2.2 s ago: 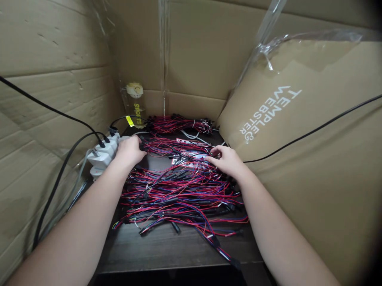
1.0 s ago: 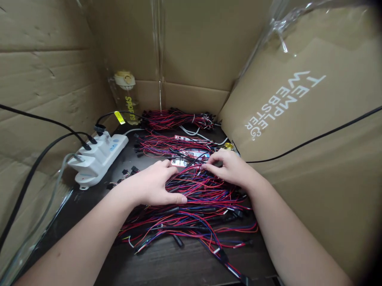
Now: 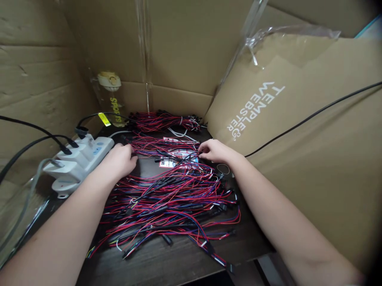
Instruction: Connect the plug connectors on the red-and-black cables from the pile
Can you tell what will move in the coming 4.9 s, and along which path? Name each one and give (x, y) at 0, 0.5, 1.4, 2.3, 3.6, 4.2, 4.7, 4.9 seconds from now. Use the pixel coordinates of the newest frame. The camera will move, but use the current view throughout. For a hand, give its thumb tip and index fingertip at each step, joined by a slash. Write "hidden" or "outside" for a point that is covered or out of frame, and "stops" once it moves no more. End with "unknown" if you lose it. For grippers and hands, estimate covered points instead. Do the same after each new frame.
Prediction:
thin red-and-black cable: (167, 157) (170, 156) (172, 153) (179, 158) (177, 161) hidden hidden hidden
thin red-and-black cable: hidden hidden hidden hidden hidden (180, 162) (180, 170) (178, 169)
left hand: (136, 156)/(132, 154) (141, 158)/(138, 157) (156, 166)/(157, 169) (155, 164)/(157, 167) (152, 163)/(153, 166) (152, 162)/(153, 165) (149, 168)/(155, 169) (143, 178)/(149, 175)
right hand: (201, 156)/(198, 155) (200, 151)/(197, 152) (187, 144)/(188, 147) (202, 151)/(202, 150) (208, 164)/(207, 165) (205, 165)/(207, 170) (211, 185)/(204, 177) (209, 184)/(205, 178)

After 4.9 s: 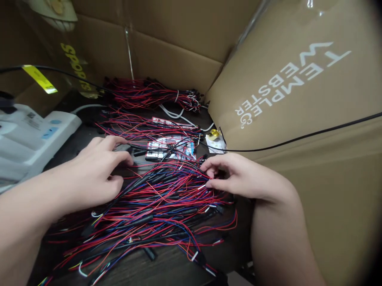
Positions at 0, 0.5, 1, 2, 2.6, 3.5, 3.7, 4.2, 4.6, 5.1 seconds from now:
thin red-and-black cable: (168, 163) (154, 147) (151, 122) hidden hidden hidden hidden hidden hidden hidden
thin red-and-black cable: hidden hidden hidden (163, 149) (165, 144) (155, 134) (156, 136) (159, 139) (161, 136) (162, 133)
left hand: (121, 175)/(131, 168) (110, 145)/(112, 148) (100, 120)/(102, 121) (126, 153)/(132, 144) (130, 158)/(136, 151) (117, 142)/(114, 137) (118, 143)/(119, 140) (120, 148)/(126, 147) (121, 150)/(127, 149) (121, 152)/(129, 140)
right hand: (207, 186)/(202, 176) (195, 151)/(196, 151) (193, 119)/(193, 120) (194, 157)/(198, 160) (190, 139)/(195, 145) (196, 130)/(191, 129) (202, 131)/(194, 125) (195, 138)/(193, 143) (199, 131)/(198, 134) (200, 128)/(199, 130)

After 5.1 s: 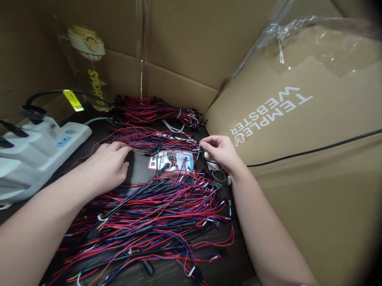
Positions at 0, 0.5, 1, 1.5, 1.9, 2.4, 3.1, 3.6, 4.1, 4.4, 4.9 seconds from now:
bundle of red-and-black cables: (154, 139) (154, 139) (154, 139) (154, 139) (154, 139) (154, 139) (150, 140) (152, 135) (148, 135) stops
red-and-purple cable with flat black plug: hidden hidden (85, 157) (85, 157) (85, 157) (85, 157) (89, 148) (91, 141) (80, 147) stops
left hand: (125, 162)/(133, 151) (121, 157)/(127, 150) (166, 209)/(154, 186) (163, 211)/(151, 202) (163, 217)/(149, 213) (165, 206)/(146, 212) (163, 202)/(148, 208) (162, 200)/(146, 210) (162, 200)/(145, 211) (162, 200)/(145, 211) (161, 200)/(147, 209)
right hand: (199, 144)/(198, 145) (199, 143)/(197, 143) (195, 164)/(182, 160) (190, 158)/(191, 161) (184, 146)/(185, 149) (150, 158)/(147, 152) (117, 152)/(121, 129) (97, 137)/(115, 112) (173, 150)/(175, 130) (173, 147)/(176, 134) (174, 145)/(180, 136)

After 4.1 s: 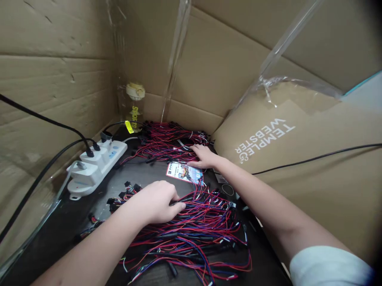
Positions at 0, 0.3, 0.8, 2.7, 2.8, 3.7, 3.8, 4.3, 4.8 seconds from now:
red-and-purple cable with flat black plug: (133, 156) (133, 156) (133, 156) (148, 143) (154, 147) (122, 125) (117, 122) (146, 112) (153, 122)
left hand: (184, 203)/(170, 212) (184, 203)/(170, 212) (184, 203)/(172, 211) (168, 175)/(170, 179) unknown
right hand: (188, 164)/(189, 148) (188, 162)/(189, 151) (189, 161)/(193, 153) (142, 142)/(147, 142) (147, 147)/(152, 145) (180, 154)/(178, 149) (183, 152)/(180, 149) (163, 163)/(168, 160) (199, 145)/(199, 146)

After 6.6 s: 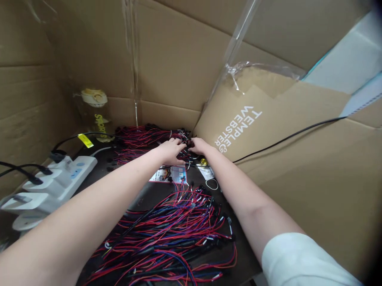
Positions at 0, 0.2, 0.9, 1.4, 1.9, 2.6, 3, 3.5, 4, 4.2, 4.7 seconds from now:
bundle of red-and-black cables: (150, 154) (148, 155) (149, 158) (148, 157) (149, 157) (151, 152) (155, 151) (160, 143) (156, 150) (156, 150) (148, 153)
left hand: (182, 163)/(184, 147) (184, 163)/(186, 155) (183, 163)/(183, 156) (181, 158)/(183, 152) (182, 160)/(180, 153) (178, 155)/(177, 150) (178, 157)/(174, 154) (182, 147)/(179, 147) (164, 157)/(161, 156) (167, 156)/(162, 154) (173, 164)/(162, 154)
right hand: (186, 148)/(187, 145) (186, 150)/(188, 147) (188, 154)/(189, 152) (185, 155)/(187, 155) (182, 162)/(182, 155) (189, 152)/(187, 151) (186, 156)/(186, 154) (191, 141)/(186, 141) (187, 149)/(181, 150) (187, 149)/(180, 148) (174, 173)/(173, 160)

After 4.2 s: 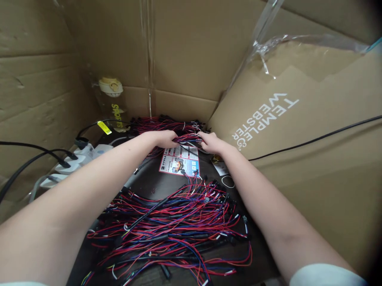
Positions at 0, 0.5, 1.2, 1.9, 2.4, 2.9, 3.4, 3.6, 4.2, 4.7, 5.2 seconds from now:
bundle of red-and-black cables: (170, 141) (162, 144) (162, 156) stops
black-sleeved cable with multicolored plug: (145, 213) (145, 213) (169, 188) (151, 205) (145, 207) (139, 188) (138, 182) (143, 185) (163, 200) (168, 196) (168, 195)
left hand: (181, 148)/(175, 146) (187, 157)/(176, 146) (176, 201)/(180, 186) (155, 198)/(158, 200) (142, 229)/(135, 224) (140, 216)/(122, 220) (142, 203)/(133, 198) (149, 204)/(140, 203) (144, 247)/(150, 219) (150, 219)/(147, 214) (148, 223)/(147, 218)
right hand: (201, 142)/(195, 140) (189, 166)/(188, 152) (199, 166)/(204, 171) (185, 190)/(184, 183) (173, 203)/(169, 200) (183, 184)/(182, 187) (182, 186)/(182, 182) (168, 207)/(164, 187) (171, 204)/(159, 206) (170, 204)/(160, 208) (172, 206)/(168, 210)

